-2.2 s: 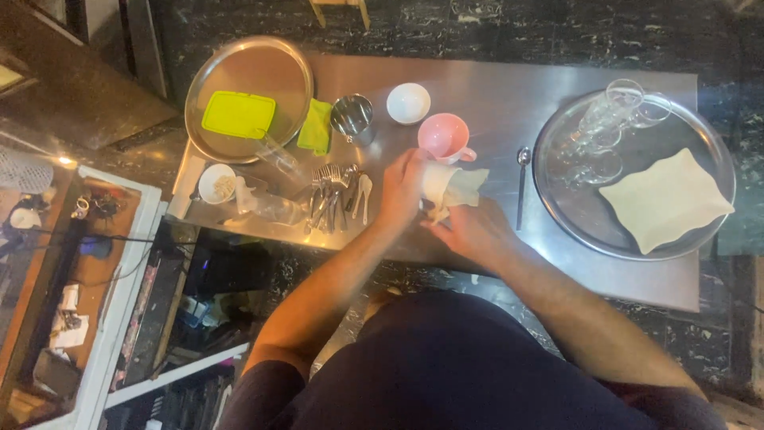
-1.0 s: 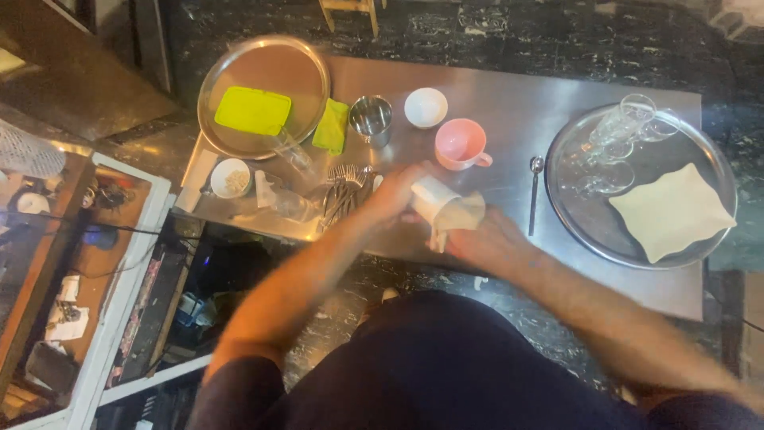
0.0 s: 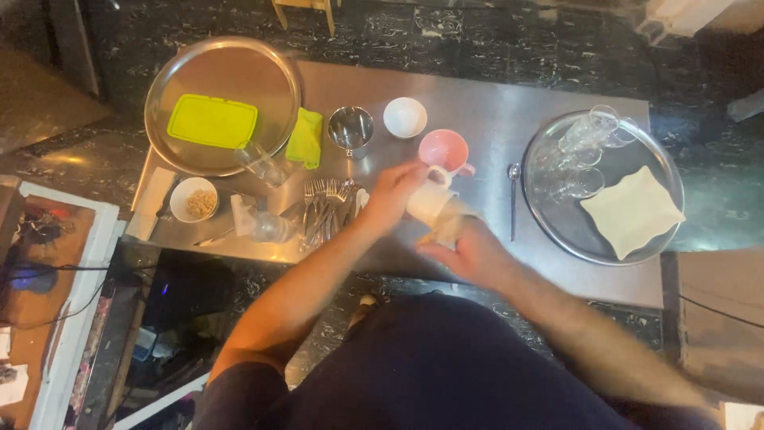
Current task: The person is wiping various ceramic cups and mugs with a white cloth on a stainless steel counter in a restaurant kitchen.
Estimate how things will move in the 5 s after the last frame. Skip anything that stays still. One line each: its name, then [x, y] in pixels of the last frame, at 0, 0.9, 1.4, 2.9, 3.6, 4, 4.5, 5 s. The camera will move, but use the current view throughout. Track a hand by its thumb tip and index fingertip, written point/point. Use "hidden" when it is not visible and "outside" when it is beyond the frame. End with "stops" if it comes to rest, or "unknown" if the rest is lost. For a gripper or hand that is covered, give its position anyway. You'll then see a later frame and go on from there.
white ceramic mug: [429, 201] [418, 181] [428, 169] [448, 196] [463, 177] [452, 194] [433, 190] [415, 186]
off-white wiping cloth: [452, 220] [528, 203] [547, 151] [490, 198] [506, 189] [474, 193] [449, 207] [511, 190]
left hand: [426, 168]/[436, 173] [398, 140]/[421, 143] [399, 132]/[420, 132] [436, 168]/[445, 170] [439, 145]/[454, 149] [437, 157]/[447, 165] [417, 159]/[426, 162] [396, 147]/[421, 160]
right hand: [417, 239]/[423, 233] [525, 196]/[525, 206] [495, 168]/[497, 168] [459, 219]/[466, 219] [500, 178]/[494, 175] [457, 188]/[470, 190] [444, 233]/[444, 215] [520, 157]/[524, 170]

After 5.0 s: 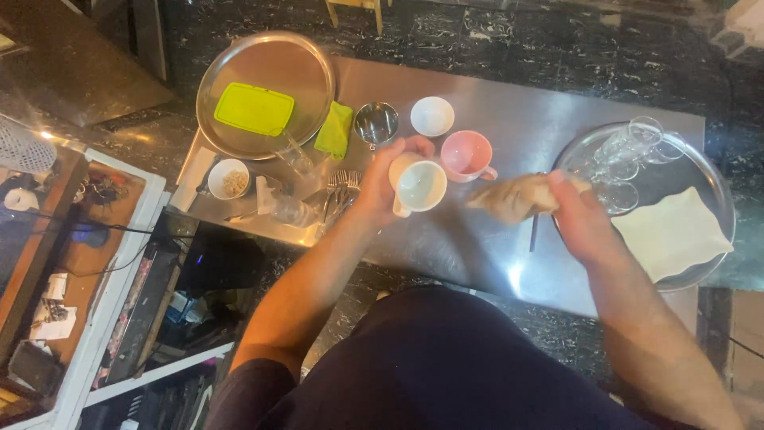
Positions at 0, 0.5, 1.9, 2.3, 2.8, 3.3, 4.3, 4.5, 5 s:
white ceramic mug: [418, 183] [430, 183] [453, 180] [475, 171] [495, 196] [493, 207] [450, 165] [440, 158] [455, 179]
off-white wiping cloth: [522, 197] [505, 199] [552, 185] [495, 186] [521, 169] [531, 175] [539, 168] [469, 182] [492, 190]
left hand: [401, 142]/[427, 157] [414, 137]/[442, 156] [436, 170]/[437, 180] [454, 187]/[457, 194] [470, 214]/[470, 215] [467, 224]/[462, 218] [431, 188]/[418, 189] [438, 186]/[423, 192] [435, 195]/[425, 202]
right hand: [531, 164]/[540, 179] [502, 224]/[525, 191] [542, 189]/[526, 185] [504, 176]/[498, 152] [525, 170]/[516, 156] [515, 171]/[513, 159] [517, 199]/[494, 186] [471, 216]/[464, 195] [458, 220]/[482, 220]

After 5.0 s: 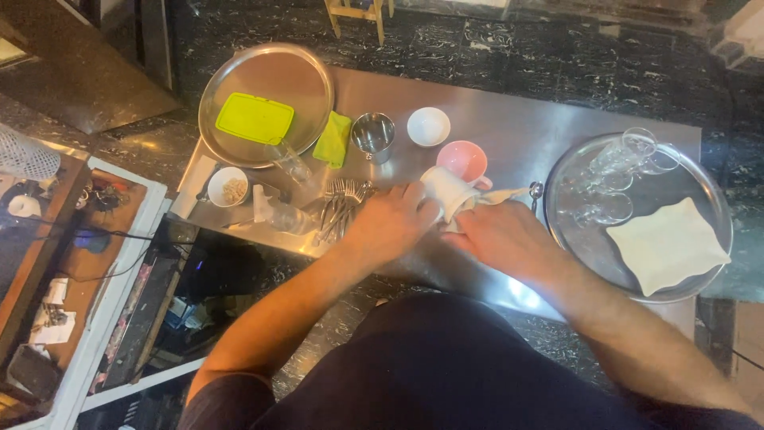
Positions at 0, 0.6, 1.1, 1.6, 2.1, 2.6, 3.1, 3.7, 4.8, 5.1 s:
white ceramic mug: [446, 191] [460, 202] [446, 226] [442, 229] [441, 229] [449, 232] [443, 231] [445, 222] [426, 188] [419, 190]
off-white wiping cloth: [483, 202] [463, 242] [464, 249] [472, 232] [480, 219] [460, 257] [478, 228] [476, 209] [536, 244] [514, 239]
left hand: [427, 207]/[417, 214] [438, 219]/[429, 226] [438, 245]/[455, 194] [441, 218]/[442, 187] [436, 206]/[448, 199] [448, 266]/[462, 202] [448, 189]/[461, 189] [448, 180]/[457, 186] [410, 142]/[436, 165] [401, 146]/[426, 167]
right hand: [450, 231]/[475, 231] [451, 260]/[450, 238] [444, 293]/[426, 237] [434, 278]/[440, 261] [438, 287]/[445, 271] [470, 284]/[433, 236] [443, 297]/[454, 264] [479, 239]/[476, 243] [554, 240]/[555, 249] [547, 212]/[544, 216]

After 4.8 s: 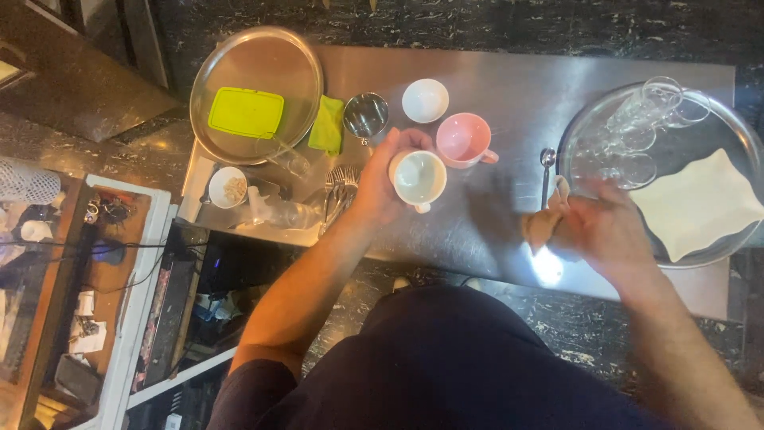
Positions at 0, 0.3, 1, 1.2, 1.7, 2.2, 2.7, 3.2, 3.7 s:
white ceramic mug: [418, 177] [410, 180] [437, 191] [430, 182] [413, 188] [396, 194] [400, 180] [392, 216] [377, 169]
off-white wiping cloth: [547, 219] [523, 216] [440, 238] [480, 179] [424, 174] [435, 176] [429, 195] [409, 188] [439, 236]
left hand: [396, 128]/[427, 149] [386, 134]/[417, 153] [422, 159]/[436, 154] [408, 139]/[429, 148] [404, 148]/[418, 145] [379, 153]/[397, 156] [386, 224]/[379, 202] [366, 228]/[363, 222] [358, 188]/[340, 184]
right hand: [567, 214]/[568, 223] [556, 184]/[554, 188] [434, 232]/[451, 247] [453, 211]/[462, 208] [429, 212]/[431, 188] [426, 210]/[439, 207] [421, 183]/[417, 183] [411, 182]/[396, 195] [470, 195]/[453, 203]

